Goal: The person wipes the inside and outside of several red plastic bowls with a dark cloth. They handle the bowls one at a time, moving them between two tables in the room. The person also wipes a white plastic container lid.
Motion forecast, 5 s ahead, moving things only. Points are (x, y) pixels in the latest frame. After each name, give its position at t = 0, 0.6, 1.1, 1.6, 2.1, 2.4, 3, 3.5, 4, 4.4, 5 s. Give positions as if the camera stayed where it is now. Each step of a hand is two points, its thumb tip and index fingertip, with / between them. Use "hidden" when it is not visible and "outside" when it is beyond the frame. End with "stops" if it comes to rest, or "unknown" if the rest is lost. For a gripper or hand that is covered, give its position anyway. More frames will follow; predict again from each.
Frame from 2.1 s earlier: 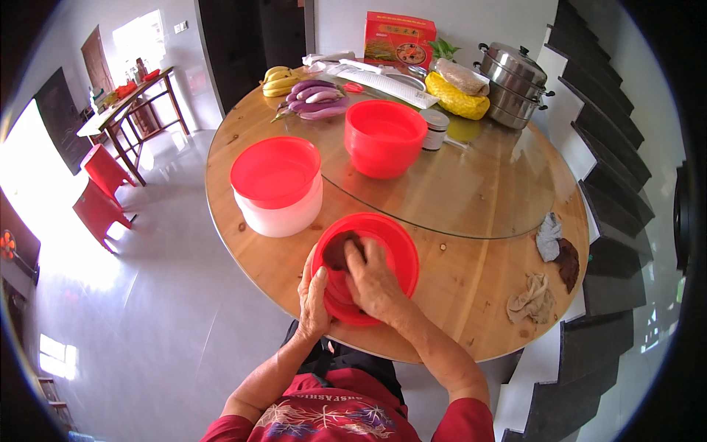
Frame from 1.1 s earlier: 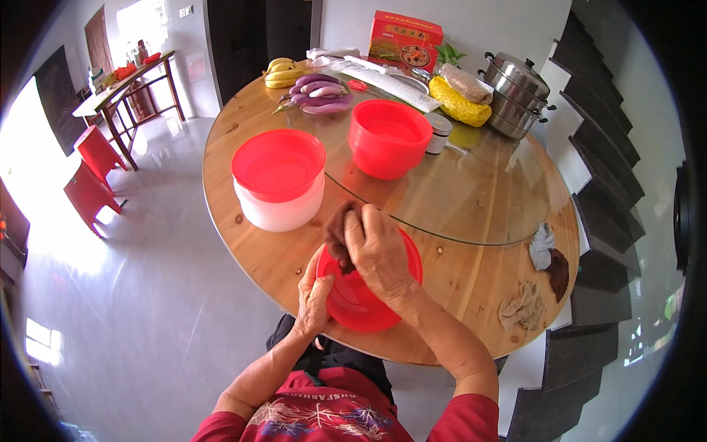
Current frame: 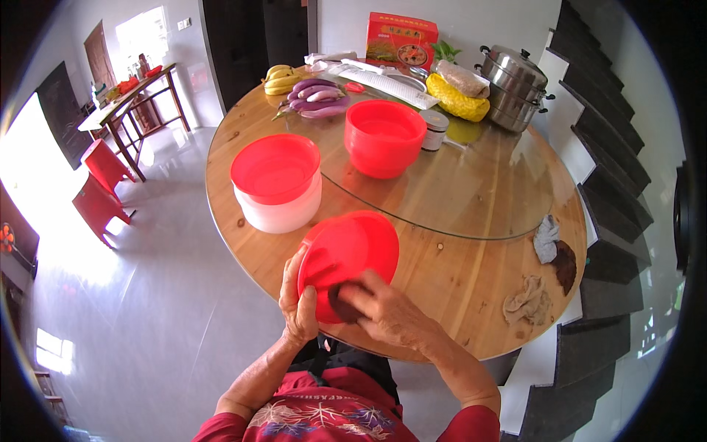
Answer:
red plastic bowl: (348, 263) (347, 263) (344, 271) (361, 265) (256, 160) (252, 144) (273, 171) stops
red plastic bowl: (386, 128) (386, 128) (386, 128) (386, 128) (386, 128) (386, 128) (386, 128) (386, 128) (384, 126) (385, 125) (415, 104)
dark brown cloth: (345, 302) (334, 302) (379, 269) (338, 311) (362, 281) (352, 288) (349, 292) (347, 293) (341, 292) (340, 293) (349, 280)
left hand: (315, 290)/(306, 252) (322, 307)/(310, 271) (311, 305)/(298, 269) (327, 319)/(317, 274) (211, 187)/(201, 163) (211, 153)/(212, 144) (235, 166)/(228, 158) (254, 149)/(232, 121) (378, 158)/(383, 142) (385, 153)/(381, 141) (399, 141)/(400, 134)
right hand: (355, 316)/(345, 290) (323, 318)/(330, 298) (381, 284)/(382, 269) (343, 313)/(337, 286) (370, 292)/(368, 266) (361, 299)/(356, 278) (357, 304)/(352, 281) (351, 305)/(349, 283) (349, 305)/(345, 282) (348, 306)/(344, 282) (354, 287)/(357, 270)

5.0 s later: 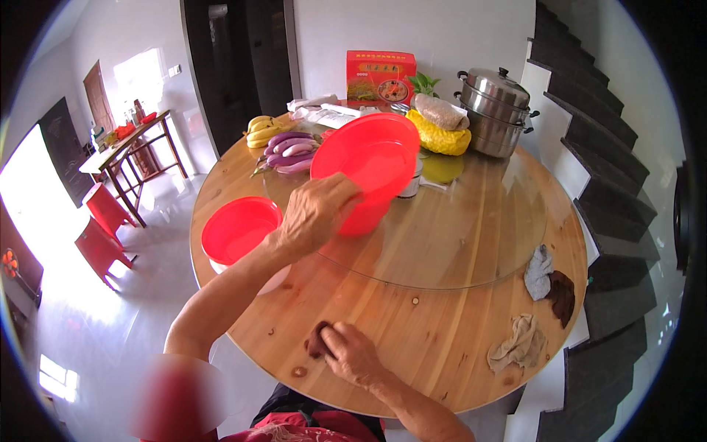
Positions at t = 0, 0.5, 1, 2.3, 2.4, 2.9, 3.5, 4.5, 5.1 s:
red plastic bowl: (366, 160) (336, 295) (341, 314) (330, 311) (330, 310) (329, 314) (330, 318) (184, 314) (143, 293)
dark brown cloth: (319, 340) (379, 312) (403, 296) (309, 336) (308, 336) (348, 298) (354, 321) (191, 343) (156, 315)
left hand: (352, 203)/(351, 196) (355, 332)/(352, 319) (357, 360)/(355, 342) (297, 319)/(288, 295) (296, 319)/(288, 296) (295, 319)/(289, 295) (298, 327)/(290, 299) (174, 357)/(186, 336) (129, 316)/(144, 312)
right hand: (326, 346)/(326, 331) (371, 322)/(392, 300) (389, 305)/(392, 290) (316, 366)/(312, 340) (318, 365)/(313, 341) (356, 309)/(343, 289) (356, 348)/(342, 331) (205, 362)/(185, 351) (164, 327)/(151, 320)

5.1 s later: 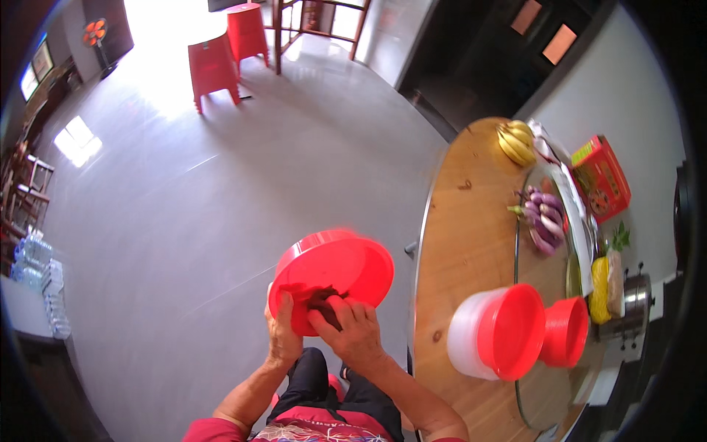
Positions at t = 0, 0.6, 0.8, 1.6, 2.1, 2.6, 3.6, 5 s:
red plastic bowl: (331, 278) (225, 199) (266, 166) (484, 147) (456, 204) (247, 311) (48, 221) (32, 147)
dark brown cloth: (324, 305) (237, 227) (277, 197) (459, 153) (416, 194) (212, 279) (57, 205) (32, 140)
left hand: (280, 293)/(299, 283) (166, 220)/(198, 207) (218, 185)/(230, 173) (448, 146)/(452, 144) (408, 163)/(433, 176) (239, 230)/(272, 266) (60, 199)/(58, 218) (33, 147)/(30, 160)
right hand: (327, 328)/(315, 313) (244, 257)/(225, 239) (278, 225)/(265, 207) (443, 166)/(449, 143) (387, 190)/(405, 179) (198, 251)/(213, 250) (63, 195)/(59, 197) (37, 139)/(28, 145)

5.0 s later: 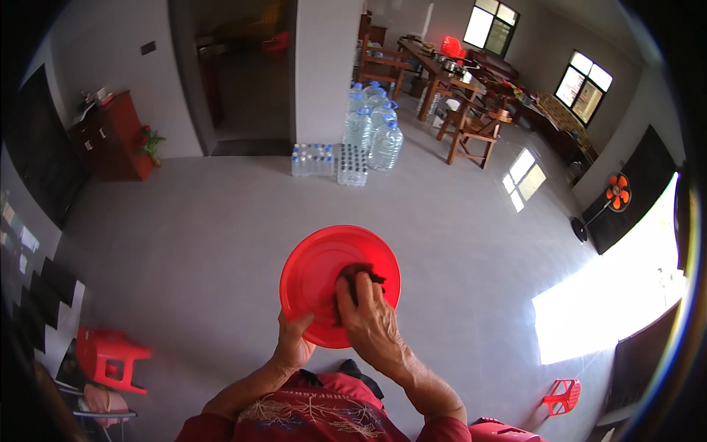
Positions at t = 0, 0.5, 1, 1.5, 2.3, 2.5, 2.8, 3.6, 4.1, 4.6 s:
red plastic bowl: (339, 286) (442, 243) (460, 194) (483, 164) (476, 130) (475, 127) (476, 122) (465, 138) (456, 152) (443, 157)
dark brown cloth: (358, 283) (443, 236) (464, 188) (478, 157) (475, 120) (471, 114) (467, 109) (458, 119) (439, 131) (441, 164)
left hand: (310, 315)/(313, 284) (421, 259)/(417, 239) (446, 197)/(441, 186) (472, 162)/(466, 160) (474, 128)/(463, 119) (473, 125)/(461, 116) (474, 126)/(459, 116) (467, 140)/(448, 132) (452, 162)/(436, 153) (444, 175)/(426, 166)
right hand: (349, 307)/(342, 277) (437, 263)/(433, 239) (458, 196)/(456, 182) (479, 164)/(474, 154) (476, 120)/(473, 112) (470, 118)/(467, 107) (465, 109)/(463, 100) (457, 122)/(456, 112) (440, 136)/(439, 126) (443, 168)/(439, 158)

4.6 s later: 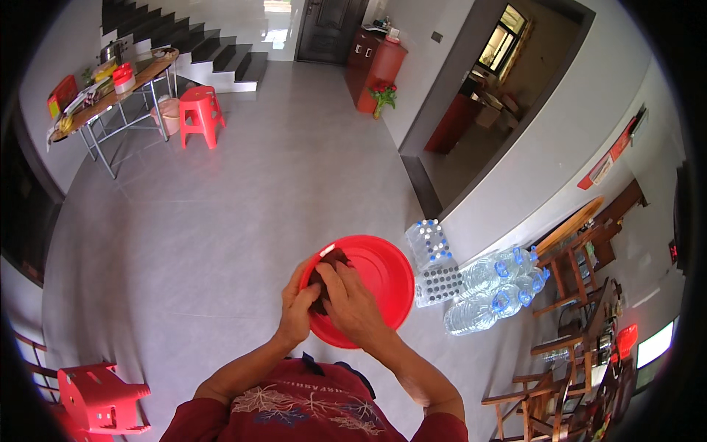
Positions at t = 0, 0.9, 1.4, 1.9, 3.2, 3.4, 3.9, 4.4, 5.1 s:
red plastic bowl: (357, 291) (318, 259) (320, 189) (232, 134) (164, 81) (146, 82) (136, 85) (136, 81) (129, 79)
dark brown cloth: (328, 276) (343, 272) (296, 155) (248, 144) (163, 94) (147, 95) (144, 69) (136, 62) (123, 65)
left hand: (315, 286)/(319, 254) (286, 254)/(289, 227) (288, 173)/(290, 163) (216, 137)/(209, 128) (153, 85)/(151, 85) (137, 87)/(134, 88) (133, 90)/(132, 92) (135, 83)/(132, 84) (125, 78)/(125, 81)
right hand: (332, 289)/(327, 262) (352, 271)/(345, 256) (297, 161)/(287, 143) (255, 138)/(248, 118) (156, 90)/(152, 87) (147, 94)/(141, 91) (145, 69)/(143, 64) (135, 59)/(132, 60) (122, 62)/(119, 64)

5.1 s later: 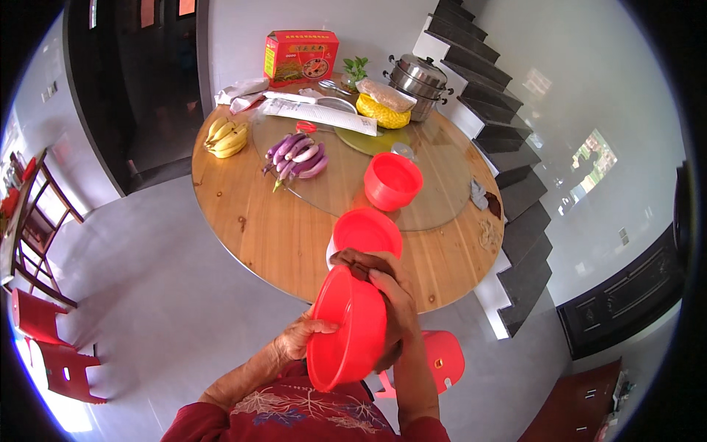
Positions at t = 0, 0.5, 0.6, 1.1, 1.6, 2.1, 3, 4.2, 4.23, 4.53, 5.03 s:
red plastic bowl: (347, 327) (314, 260) (321, 246) (370, 220) (365, 237) (356, 250) (374, 239) hidden hidden hidden hidden
red plastic bowl: (394, 178) (394, 178) (394, 178) (394, 178) (394, 178) (392, 177) (395, 159) (86, 369) (84, 372) (71, 399) hidden
dark brown cloth: (370, 276) (360, 309) (365, 307) (432, 256) (425, 239) (428, 203) (428, 203) (91, 349) (88, 352) (68, 373) hidden
left hand: (335, 324)/(341, 301) (305, 272)/(299, 251) (311, 265)/(302, 245) (347, 247)/(325, 240) (338, 256)/(321, 243) (338, 262)/(316, 252) (357, 199)/(314, 181) (105, 393)/(97, 390) (101, 395)/(94, 393) (85, 419)/(82, 419) unknown
right hand: (368, 273)/(359, 256) (336, 282)/(334, 268) (353, 274)/(350, 260) (424, 220)/(407, 210) (431, 211)/(419, 207) (416, 181)/(414, 187) (419, 167)/(410, 153) (70, 348)/(64, 331) (68, 352)/(61, 335) (56, 379)/(48, 370) unknown

